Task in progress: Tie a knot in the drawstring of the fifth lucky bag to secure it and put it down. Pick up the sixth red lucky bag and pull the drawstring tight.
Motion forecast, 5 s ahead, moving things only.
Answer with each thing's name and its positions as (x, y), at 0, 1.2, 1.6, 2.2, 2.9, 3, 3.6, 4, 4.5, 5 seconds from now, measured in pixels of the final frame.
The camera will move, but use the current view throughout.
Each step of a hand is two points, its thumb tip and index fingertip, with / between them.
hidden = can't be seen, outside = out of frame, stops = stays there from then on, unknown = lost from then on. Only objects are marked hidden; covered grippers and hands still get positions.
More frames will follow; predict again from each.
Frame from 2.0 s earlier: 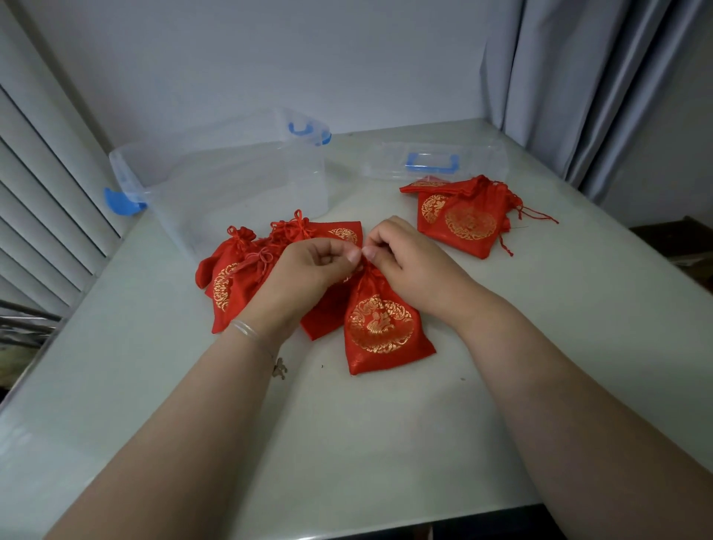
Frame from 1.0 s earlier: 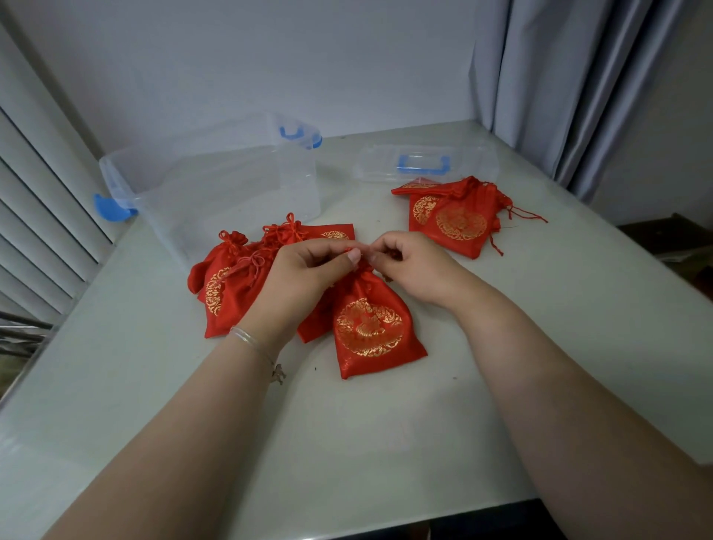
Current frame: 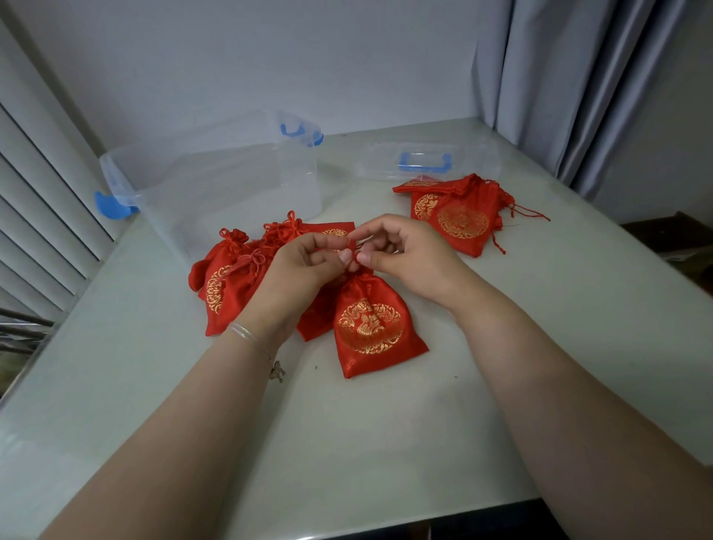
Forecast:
red lucky bag with gold emblem: (371, 325) (375, 328) (372, 323) (369, 319) (368, 326) (365, 324) (369, 322) (368, 315) (335, 277) (363, 279)
left hand: (348, 256)/(349, 250) (360, 269)/(360, 263) (347, 252)/(358, 252) (346, 260)/(351, 251) (351, 259)/(354, 248) (350, 254)/(353, 243) (355, 253)/(357, 250) (372, 267)/(360, 226) (309, 238)/(289, 210) (359, 270)/(367, 260)
right hand: (357, 259)/(350, 240) (338, 246)/(328, 234) (359, 253)/(361, 261) (364, 247)/(375, 254) (362, 255)/(356, 264) (361, 249)/(355, 259) (377, 257)/(375, 257) (371, 243)/(368, 239) (421, 230)/(422, 220) (442, 214)/(439, 204)

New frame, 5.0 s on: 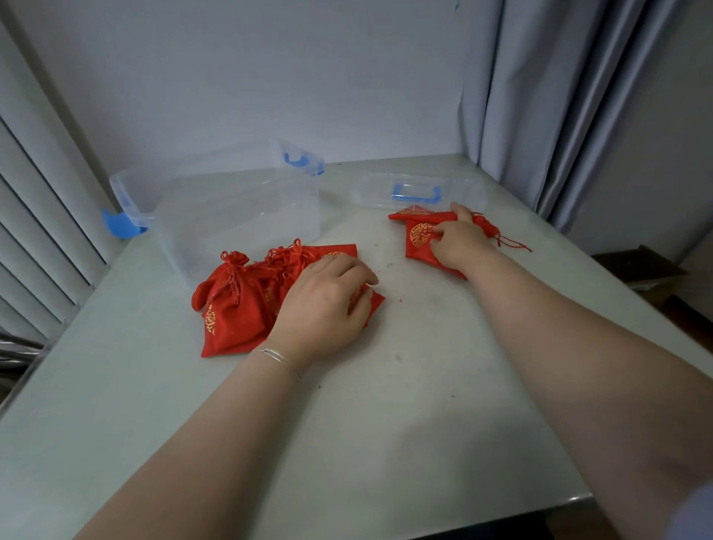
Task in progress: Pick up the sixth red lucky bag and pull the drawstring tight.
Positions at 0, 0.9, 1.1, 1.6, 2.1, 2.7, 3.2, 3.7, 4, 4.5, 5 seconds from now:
red lucky bag with gold emblem: (423, 215) (375, 309) (369, 332) (364, 333) (381, 319) (376, 340) (368, 355) (366, 346) (385, 347) (398, 323) (392, 337)
left hand: (362, 291)/(370, 283) (362, 265)/(366, 258) (367, 274)/(370, 257) (334, 252)/(353, 254) (293, 245)/(319, 256) (354, 261)/(354, 268) (363, 281)/(369, 289) (355, 276)/(371, 283) (366, 280)/(375, 282) (357, 283)/(359, 272) (362, 285)/(369, 275)
right hand: (435, 241)/(432, 231) (364, 246)/(363, 238) (373, 270)/(369, 280) (384, 259)/(396, 284) (396, 260)/(426, 276) (386, 258)/(392, 277) (380, 250)/(368, 260) (373, 276)/(371, 280) (388, 255)/(390, 267) (398, 286)/(410, 304) (374, 283)/(371, 287)

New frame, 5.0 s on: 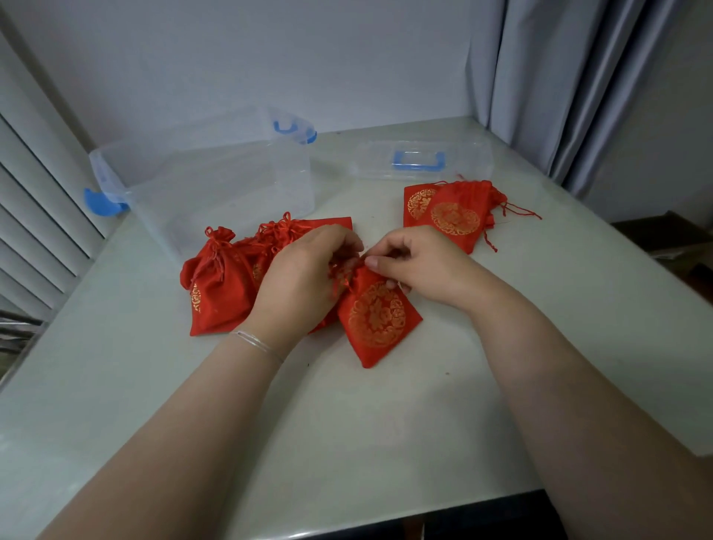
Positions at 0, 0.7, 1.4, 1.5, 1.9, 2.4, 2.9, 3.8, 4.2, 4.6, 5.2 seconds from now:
red lucky bag with gold emblem: (377, 314) (355, 310) (375, 307) (374, 313) (350, 314) (332, 322) (333, 319) (366, 309) (366, 315) (355, 314) (353, 325)
left hand: (350, 260)/(358, 249) (332, 250)/(354, 241) (353, 253)/(338, 263) (359, 254)/(346, 270) (357, 249)/(359, 256) (357, 269)/(352, 263) (353, 258)/(356, 257) (349, 262)/(346, 253) (356, 261)/(352, 251) (344, 253)/(352, 245) (362, 257)/(364, 251)
right hand: (364, 257)/(362, 262) (376, 250)/(377, 253) (383, 247)/(382, 251) (384, 257)/(386, 258) (368, 254)/(368, 258) (351, 256)/(350, 256) (362, 252)/(344, 247) (362, 257)/(366, 267) (364, 254)/(361, 261) (356, 249)/(357, 257) (370, 264)/(356, 251)

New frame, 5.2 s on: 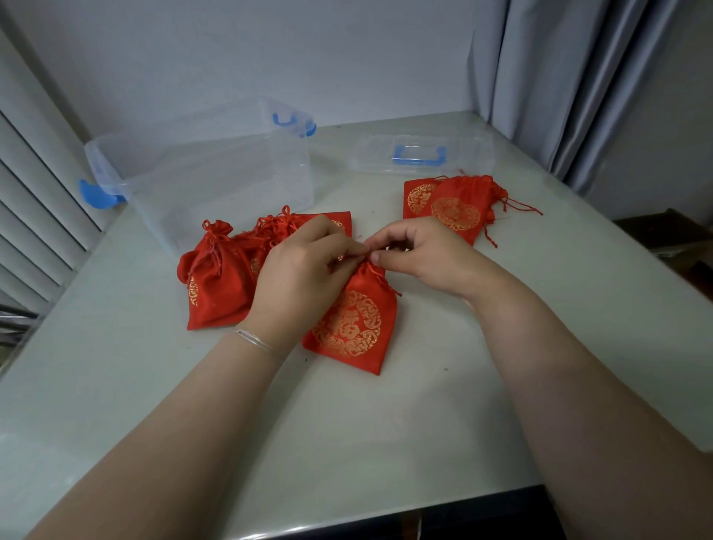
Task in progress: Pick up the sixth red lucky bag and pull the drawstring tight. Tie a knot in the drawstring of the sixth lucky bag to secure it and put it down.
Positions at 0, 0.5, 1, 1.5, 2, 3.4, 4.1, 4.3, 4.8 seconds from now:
red lucky bag with gold emblem: (352, 320) (352, 306) (358, 302) (312, 250) (271, 229) stops
red lucky bag with gold emblem: (459, 210) (459, 210) (459, 210) (459, 206) (458, 207) (357, 280) (382, 271) (391, 278) (381, 296)
left hand: (361, 252)/(364, 245) (352, 247)/(354, 246) (361, 256)/(362, 228) (324, 242)/(299, 213) (344, 227)/(336, 200) (305, 216)/(326, 210) (297, 220)/(308, 251) (295, 224)/(304, 257) (307, 191)/(327, 226)
right hand: (369, 259)/(356, 245) (380, 247)/(382, 247) (376, 233)/(374, 231) (459, 211)/(485, 199) (469, 220)/(481, 213) (399, 199)/(382, 204) (458, 189)/(442, 193) (481, 197)/(467, 201) (339, 248)/(348, 237)

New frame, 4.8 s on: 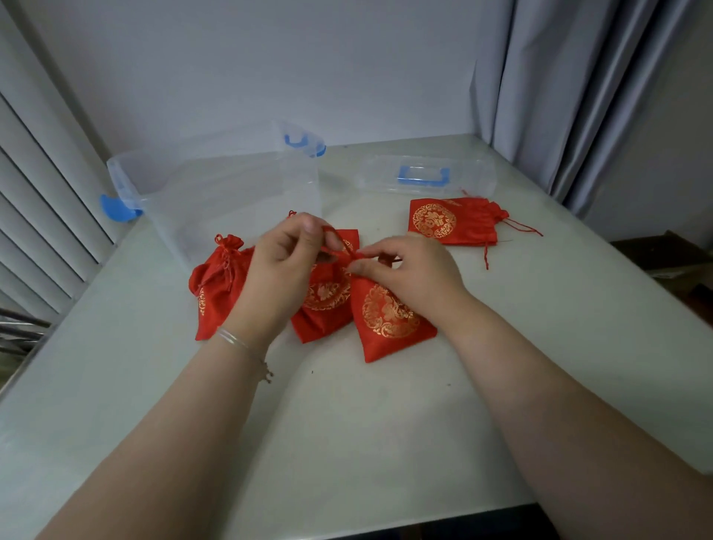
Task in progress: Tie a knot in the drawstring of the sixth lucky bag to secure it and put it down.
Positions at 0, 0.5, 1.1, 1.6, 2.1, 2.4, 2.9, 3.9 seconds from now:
red lucky bag with gold emblem: (388, 312) (382, 316) (382, 318) (386, 322) (389, 325) (387, 320) (376, 294) (365, 322)
left hand: (319, 211)/(337, 244) (365, 275)/(361, 245) (366, 279)/(382, 229) (358, 287)/(380, 229) (368, 300)/(366, 262) (375, 273)/(363, 271) (345, 253)/(359, 240) (349, 262)/(363, 256)
right hand: (347, 264)/(355, 254) (369, 235)/(372, 275) (368, 239)/(366, 259) (357, 252)/(353, 267) (395, 228)/(381, 246) (407, 222)/(394, 235) (390, 250)/(380, 263) (368, 271)/(361, 263)

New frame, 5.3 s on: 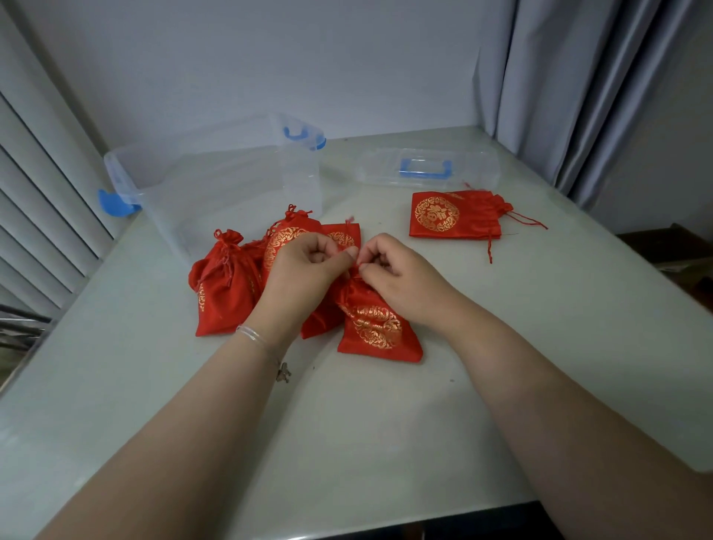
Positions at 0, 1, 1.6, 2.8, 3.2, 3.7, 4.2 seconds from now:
red lucky bag with gold emblem: (378, 323) (384, 328) (377, 308) (365, 322) (365, 324) (366, 325) (375, 309)
left hand: (355, 249)/(339, 263) (366, 275)/(368, 270) (352, 265)/(351, 256) (360, 260)/(360, 255) (365, 262)/(366, 260) (363, 261)/(363, 258) (361, 250)/(361, 246)
right hand: (359, 265)/(357, 265) (363, 262)/(344, 263) (369, 275)/(391, 289) (372, 264)/(357, 251) (375, 263)/(370, 263) (376, 264)/(369, 262) (384, 244)/(387, 241)

